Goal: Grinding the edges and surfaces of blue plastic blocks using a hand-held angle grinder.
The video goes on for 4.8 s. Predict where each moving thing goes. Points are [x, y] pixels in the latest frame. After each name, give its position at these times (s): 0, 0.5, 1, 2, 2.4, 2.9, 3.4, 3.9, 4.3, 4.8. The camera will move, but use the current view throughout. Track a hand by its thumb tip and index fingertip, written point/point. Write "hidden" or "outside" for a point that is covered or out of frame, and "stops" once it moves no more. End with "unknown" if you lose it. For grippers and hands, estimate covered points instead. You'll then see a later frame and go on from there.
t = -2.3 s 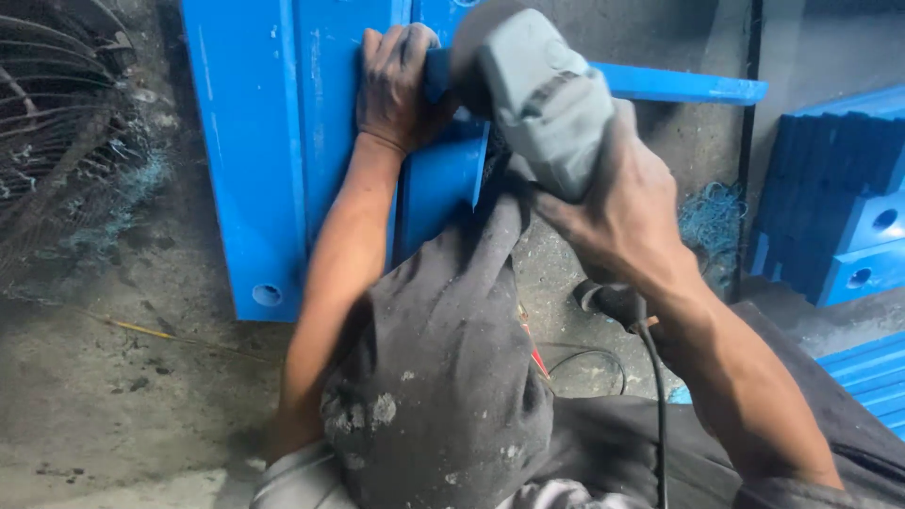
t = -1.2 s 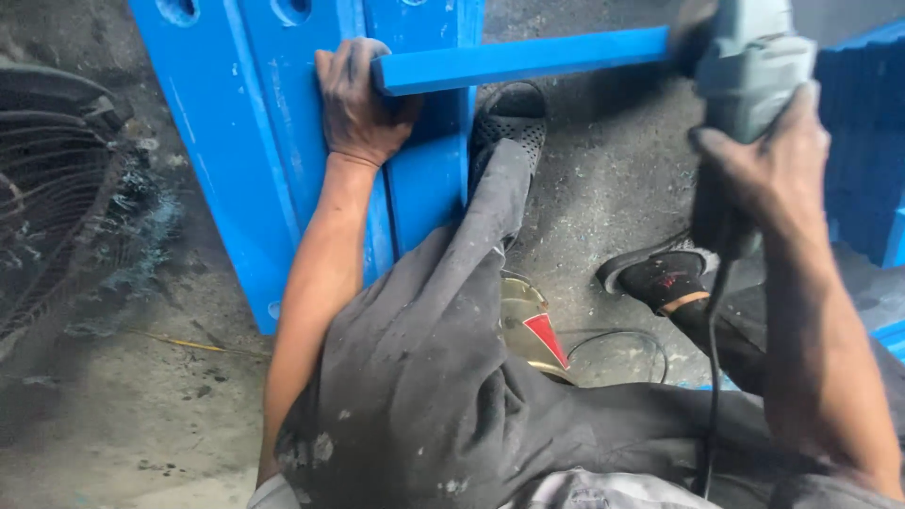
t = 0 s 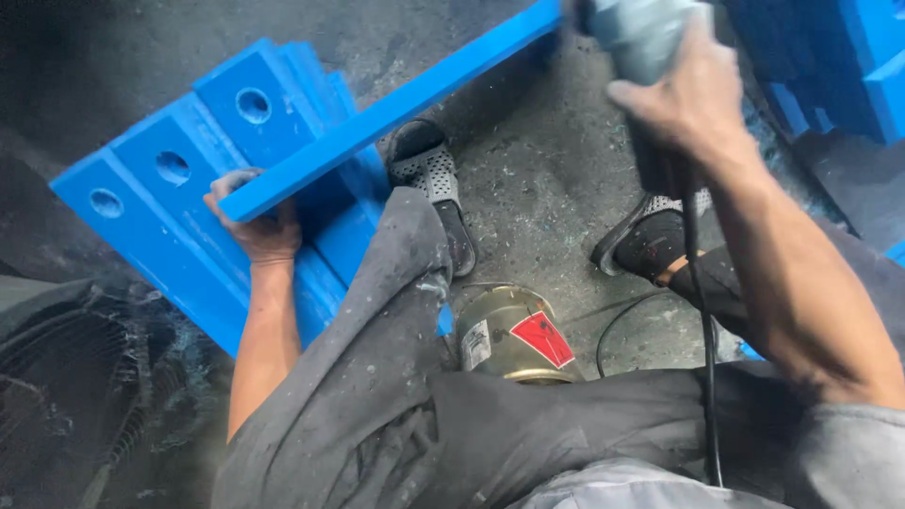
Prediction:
grey angle grinder: [653, 57] [673, 49] [682, 47] [401, 156] [506, 115] [655, 74] [382, 186] [672, 50] [726, 45] [557, 105]
long blue plastic block: [396, 109] [409, 87] [414, 81] [402, 95] [392, 112] [395, 115] [395, 105] [397, 110] [415, 106] [417, 111]
left hand: [293, 176]/[269, 180] [277, 171]/[247, 175] [276, 174]/[245, 174] [280, 176]/[259, 179] [285, 186]/[263, 188] [287, 182]/[265, 192] [279, 180]/[257, 182] [282, 188]/[257, 195] [284, 190]/[270, 198] [306, 186]/[267, 183]
right hand: [619, 87]/[688, 24] [636, 65]/[686, 31] [647, 59]/[699, 30] [415, 213]/[438, 136] [501, 175]/[538, 111] [625, 104]/[687, 59] [416, 246]/[425, 152] [630, 83]/[702, 17] [683, 83]/[757, 28] [541, 155]/[597, 94]

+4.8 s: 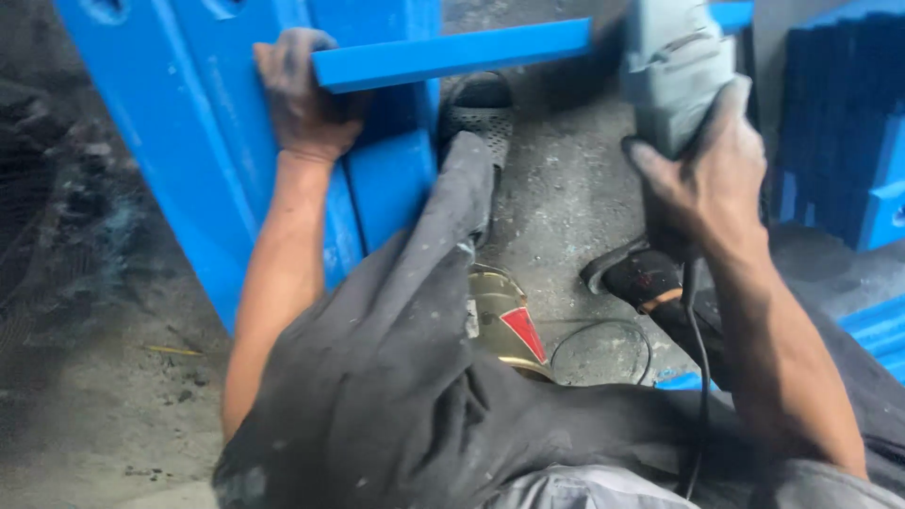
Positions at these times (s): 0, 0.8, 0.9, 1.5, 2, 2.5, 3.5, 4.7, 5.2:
grey angle grinder: [676, 99] [703, 115] [757, 111] [712, 68] [684, 27] [901, 53] outside outside outside
long blue plastic block: [530, 45] [534, 49] [538, 48] [533, 41] [553, 66] [512, 62] outside [747, 299] [749, 297]
left hand: [374, 75]/[333, 52] [383, 79]/[341, 39] [372, 73]/[339, 52] [361, 84]/[330, 44] [385, 80]/[358, 43] [347, 67]/[321, 47] [899, 197]/outside [733, 316]/[766, 274] [726, 309]/[761, 272]
right hand: [634, 143]/[719, 103] [661, 161]/[732, 121] [710, 149]/[783, 115] [686, 104]/[725, 8] [838, 226]/[831, 186] [731, 269]/[731, 250] outside outside outside

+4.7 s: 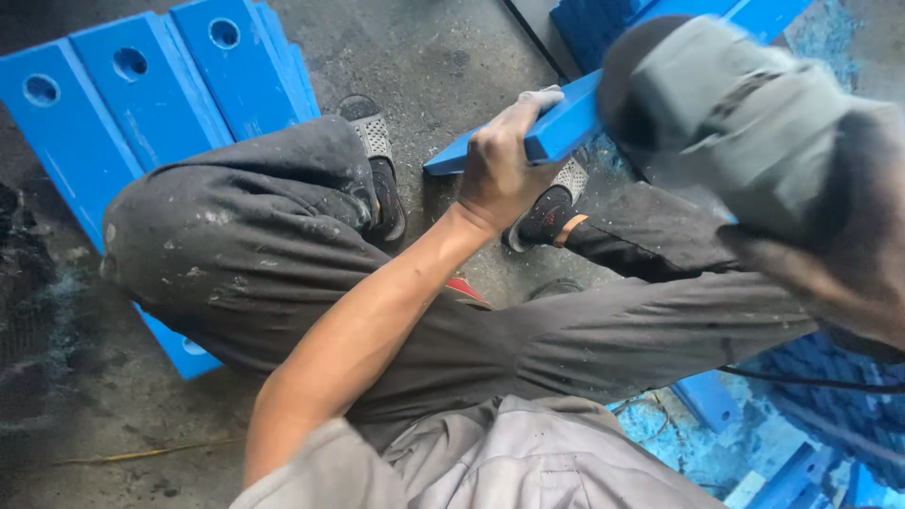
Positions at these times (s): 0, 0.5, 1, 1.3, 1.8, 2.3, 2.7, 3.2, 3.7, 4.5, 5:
grey angle grinder: [764, 148] [759, 150] [799, 135] [787, 170] [812, 104] [781, 136] [818, 139] [744, 158] [733, 196] [719, 184] [613, 130]
long blue plastic block: [563, 122] [563, 120] [574, 99] [567, 115] [579, 109] [570, 120] [580, 113] [552, 134] [543, 149] [535, 156] [579, 138]
left hand: [568, 144]/[555, 94] [562, 142]/[551, 93] [564, 133]/[552, 88] [564, 132]/[558, 87] [571, 139]/[562, 93] [566, 140]/[563, 94] [561, 139]/[563, 97] [562, 138]/[560, 93] [573, 154]/[563, 98] [570, 162]/[559, 107] [559, 173]/[549, 118]
right hand: [727, 239]/[795, 129] [714, 247]/[785, 122] [747, 231]/[825, 133] [723, 267]/[797, 148] [748, 182]/[808, 84] [740, 225]/[824, 97] [752, 217]/[832, 104] [729, 259]/[788, 147] [711, 285]/[801, 141] [704, 273]/[786, 131] unknown

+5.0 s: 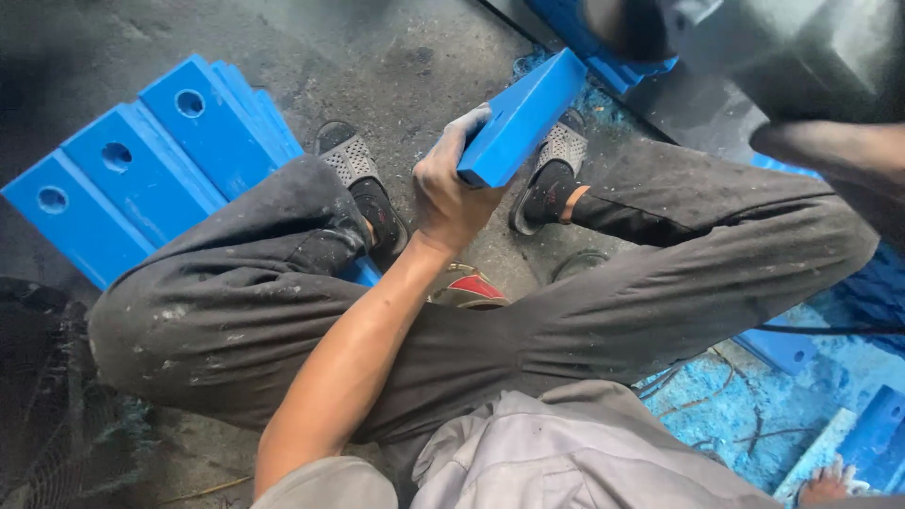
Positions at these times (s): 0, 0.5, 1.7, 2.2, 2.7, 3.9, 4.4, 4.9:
grey angle grinder: [592, 87] [577, 74] hidden hidden [818, 109] [529, 87] [303, 142] [343, 129]
long blue plastic block: [520, 120] [431, 152] [521, 74] [548, 30] outside [366, 103] [382, 90] [378, 92]
left hand: [514, 159]/[482, 111] [526, 172]/[502, 144] [517, 133]/[487, 98] [529, 89]/[516, 68] [417, 23]/[419, 2] [260, 193]/[222, 157] [274, 176]/[227, 170] [269, 178]/[225, 173]

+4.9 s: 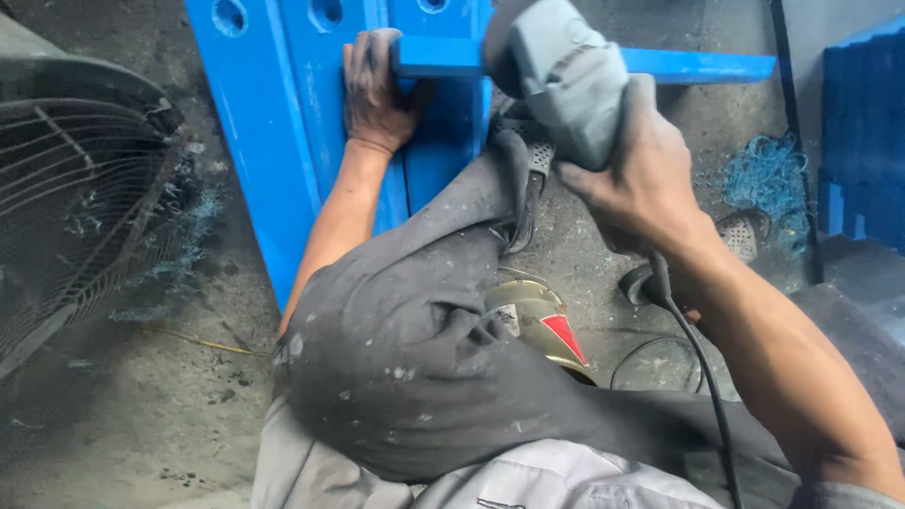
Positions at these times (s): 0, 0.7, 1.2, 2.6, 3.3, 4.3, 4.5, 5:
grey angle grinder: [577, 102] [809, 161] [827, 200] outside outside outside outside outside
long blue plastic block: [629, 65] [581, 71] [590, 48] outside [798, 360] [791, 352] [794, 352] [706, 306]
left hand: [442, 72]/[401, 34] [437, 69]/[412, 54] [444, 63]/[417, 35] [879, 375]/outside [843, 375]/[888, 339] [831, 375]/[866, 333] [836, 373]/[870, 327] [828, 379]/[858, 330]
right hand: [563, 166]/[625, 94] [768, 168]/[844, 160] [814, 194]/[824, 188] outside outside outside outside outside

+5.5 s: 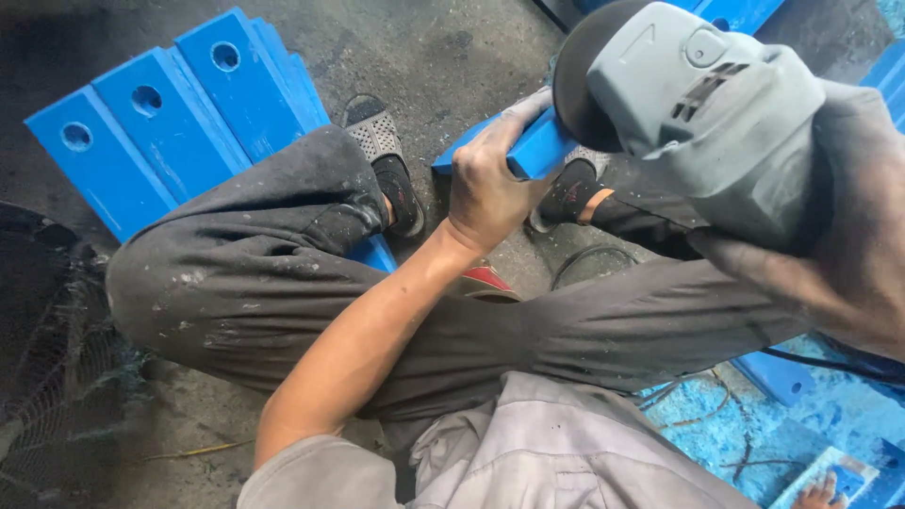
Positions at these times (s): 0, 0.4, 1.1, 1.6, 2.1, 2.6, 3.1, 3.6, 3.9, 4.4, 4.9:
grey angle grinder: [735, 141] [720, 143] [739, 138] [740, 129] [699, 157] [693, 174] [757, 109] [725, 117] [757, 95] [762, 113] [769, 97]
long blue plastic block: [540, 144] [539, 147] [545, 148] [544, 137] [525, 159] [519, 167] [553, 125] [547, 144] [553, 137] [546, 120] [559, 140]
left hand: [562, 153]/[545, 95] [563, 154]/[547, 99] [564, 154]/[549, 92] [561, 153]/[545, 92] [560, 160]/[540, 102] [562, 159]/[544, 102] [557, 156]/[544, 97] [553, 161]/[544, 99] [552, 160]/[541, 101] [544, 153]/[533, 99] [558, 168]/[550, 113]
right hand: [700, 247]/[766, 96] [709, 256]/[766, 107] [729, 245]/[798, 87] [729, 242]/[811, 81] [709, 268]/[764, 106] [707, 271]/[763, 117] [736, 215]/[814, 81] [732, 221]/[812, 97] [745, 197]/[834, 88] [751, 212]/[827, 104] [752, 204]/[827, 82]

